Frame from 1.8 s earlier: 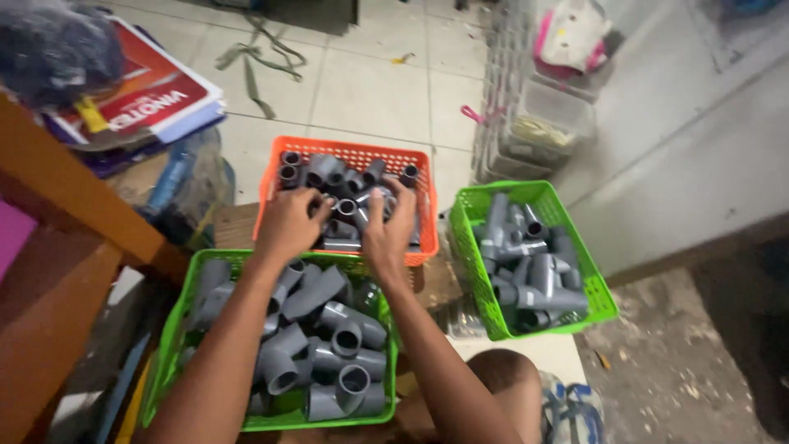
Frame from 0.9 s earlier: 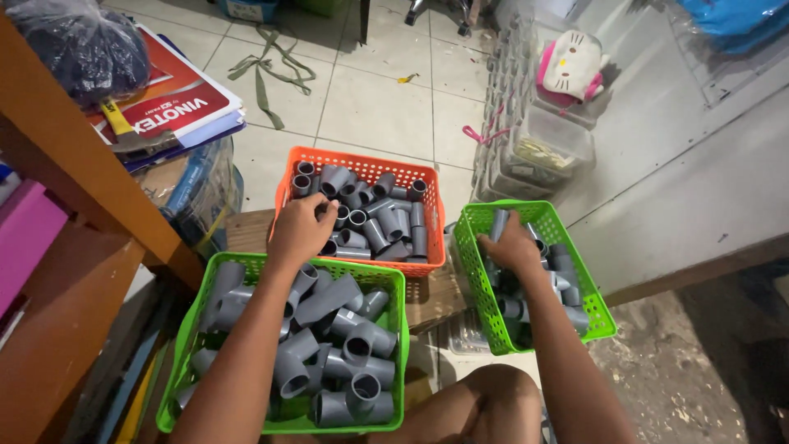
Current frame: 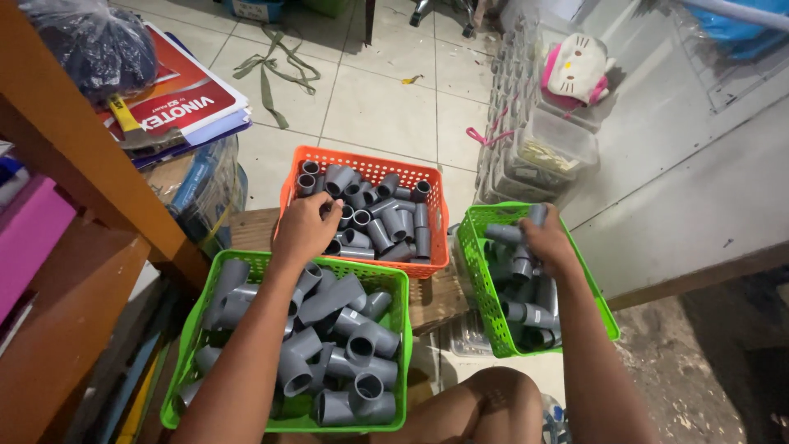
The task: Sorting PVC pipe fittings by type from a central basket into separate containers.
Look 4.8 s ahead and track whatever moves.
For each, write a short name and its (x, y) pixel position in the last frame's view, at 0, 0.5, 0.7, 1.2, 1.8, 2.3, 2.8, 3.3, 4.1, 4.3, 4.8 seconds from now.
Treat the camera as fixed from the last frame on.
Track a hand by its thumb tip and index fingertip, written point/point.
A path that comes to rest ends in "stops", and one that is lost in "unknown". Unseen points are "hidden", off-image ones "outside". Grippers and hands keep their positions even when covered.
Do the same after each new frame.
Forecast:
large gray PVC tee: (528, 237) (397, 215) (366, 221) (364, 222) (383, 226) (385, 204) (379, 207) (367, 205) (282, 257) (253, 289) (266, 286)
left hand: (339, 205)/(335, 211) (328, 184)/(334, 218) (341, 194)/(335, 221) (339, 192)/(336, 217) (348, 201)/(338, 226) (340, 197)/(332, 225) (357, 216)/(345, 203) (349, 205)/(337, 209) (258, 276)/(241, 262) (250, 305)/(235, 279) (326, 253)/(325, 233)
right hand: (518, 219)/(541, 205) (394, 192)/(413, 182) (369, 199)/(391, 183) (375, 197)/(399, 180) (409, 203)/(428, 197) (433, 204)/(435, 208) (425, 201)/(423, 208) (421, 197)/(417, 201) (404, 201)/(410, 186) stops

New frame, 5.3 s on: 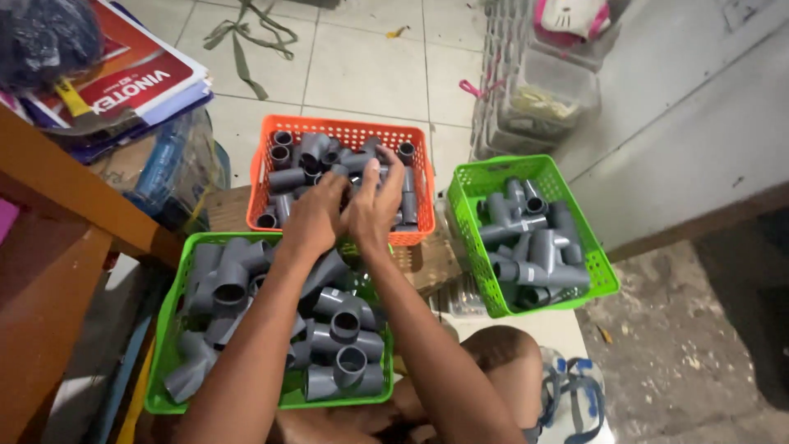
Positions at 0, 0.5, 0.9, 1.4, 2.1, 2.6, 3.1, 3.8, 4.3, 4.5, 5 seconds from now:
large gray PVC tee: (544, 268) (543, 264) (543, 262) (545, 252) (346, 173) (322, 187) (322, 184) (310, 198) (347, 180) (364, 183) (380, 249)
left hand: (355, 201)/(346, 190) (357, 200)/(346, 197) (357, 201)/(346, 198) (356, 201)/(346, 200) (334, 161)/(331, 160) (308, 161)/(304, 168) (290, 153)/(291, 163) (286, 155)/(295, 168) (284, 155)/(297, 158) (278, 148)/(296, 152) (273, 148)/(309, 161)
right hand: (374, 164)/(378, 147) (458, 220)/(490, 171) (525, 300)/(548, 224) (527, 282)/(550, 216) (338, 199)/(365, 148) (343, 198)/(347, 179) (366, 185)/(399, 156) (371, 191)/(397, 156) (366, 197)/(373, 180) (407, 193)/(399, 183) (398, 264)/(396, 231)

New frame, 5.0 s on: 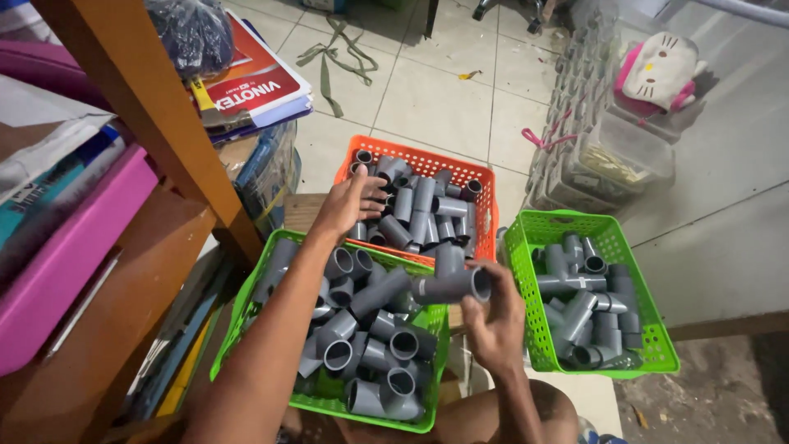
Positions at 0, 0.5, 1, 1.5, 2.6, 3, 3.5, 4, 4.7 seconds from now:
large gray PVC tee: (451, 280) (441, 305) stops
large gray PVC tee: (577, 316) (577, 316) (582, 312) (584, 307) (448, 220) (426, 204) (439, 199) (399, 215) (402, 203)
left hand: (362, 168)/(387, 184) (364, 172)/(383, 186) (370, 181)/(382, 188) (371, 182)/(382, 188) (380, 175)/(394, 191) (400, 217)/(401, 199) (385, 183)/(389, 181) (385, 183)/(390, 188) (366, 173)/(375, 180)
right hand: (468, 298)/(469, 266) (477, 327)/(481, 293) (567, 328)/(602, 303) (561, 315)/(596, 291) (454, 232)/(471, 203) (433, 215)/(454, 191) (450, 214)/(460, 195) (423, 213)/(416, 198) (447, 215)/(454, 213)

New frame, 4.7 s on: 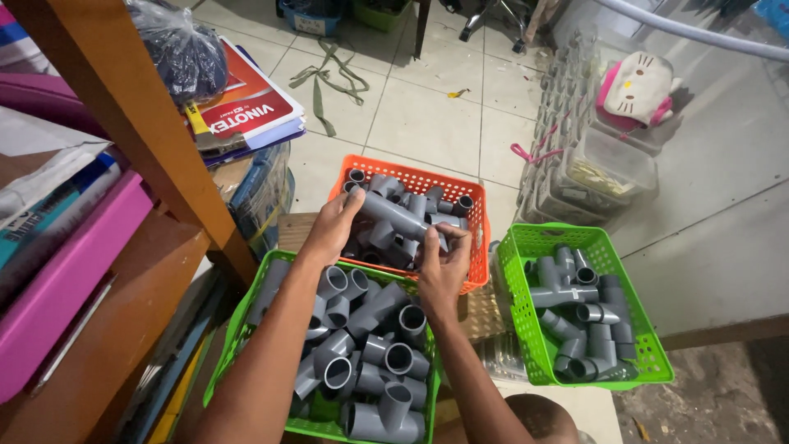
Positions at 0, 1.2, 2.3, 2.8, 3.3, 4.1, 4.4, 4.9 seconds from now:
large gray PVC tee: (393, 220) (430, 220) (421, 308) stops
large gray PVC tee: (600, 342) (600, 342) (600, 342) (600, 342) (608, 330) (606, 317) (615, 317) (624, 271)
left hand: (358, 191)/(367, 198) (350, 181)/(361, 183) (358, 193)/(371, 186) (358, 197)/(360, 181) (354, 193)/(360, 187) stops
right hand: (437, 231)/(444, 229) (439, 238)/(458, 221) (422, 348)/(433, 308) (521, 332)/(533, 300) (588, 340)/(602, 310) (588, 321)/(602, 292) (606, 301)/(617, 290) (649, 276)/(628, 267)

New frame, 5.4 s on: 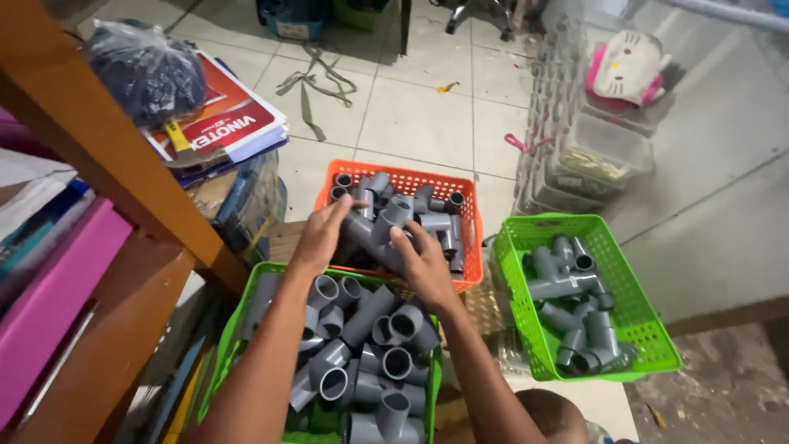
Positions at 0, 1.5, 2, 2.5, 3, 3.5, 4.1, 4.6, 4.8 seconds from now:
large gray PVC tee: (376, 233) (380, 249) (382, 241) (403, 231) (385, 314) (363, 374) stops
large gray PVC tee: (550, 282) (550, 282) (550, 282) (550, 282) (550, 282) (550, 282) (550, 282) (553, 278) (563, 264)
left hand: (349, 193)/(364, 200) (354, 208)/(359, 227) (349, 202)/(354, 220) (342, 199)/(349, 216) (341, 197)/(356, 206) (347, 204)/(357, 205) (367, 221)/(368, 215) stops
right hand: (392, 232)/(392, 229) (409, 215)/(402, 217) (443, 212)/(460, 193) (424, 235)/(431, 221) (406, 338)/(407, 303) (452, 370)/(449, 344) (570, 316)/(552, 284) (556, 300)/(549, 261) (554, 299)/(549, 271)

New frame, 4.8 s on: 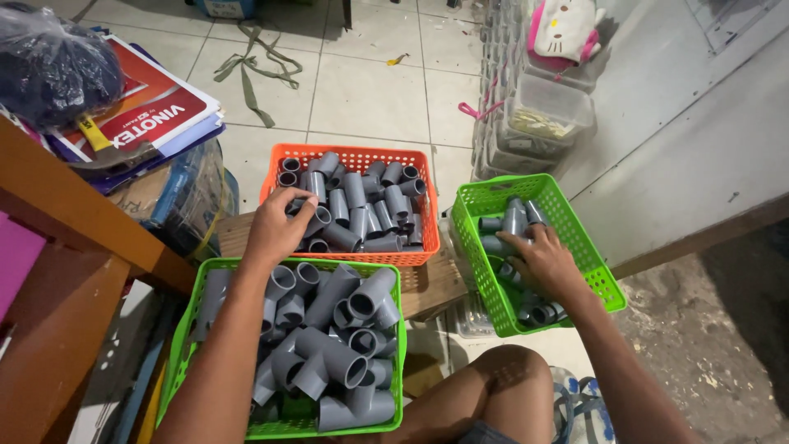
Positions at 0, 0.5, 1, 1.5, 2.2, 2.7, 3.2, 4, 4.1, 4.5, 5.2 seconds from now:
large gray PVC tee: (514, 224) (457, 211) (320, 212) (326, 214) (318, 227) (321, 225) (326, 209) (336, 313) (334, 323) (300, 329) (300, 331)
left hand: (314, 202)/(314, 197) (301, 185)/(313, 196) (293, 190)/(306, 212) (290, 188)/(298, 204) (291, 188)/(301, 207) (295, 186)/(305, 205) (289, 182)/(305, 193) (304, 191)/(309, 198) (305, 192)/(309, 194) (307, 196)/(306, 199) (311, 202)/(307, 197)
right hand: (509, 260)/(503, 233) (458, 241)/(463, 202) (329, 228)/(328, 192) (392, 216)/(401, 193) (354, 205)/(345, 194) (397, 187)/(398, 165) (331, 237)/(338, 201) (350, 341)/(348, 306) (346, 353)/(346, 318) (335, 366)/(324, 333) (540, 257)/(563, 227)

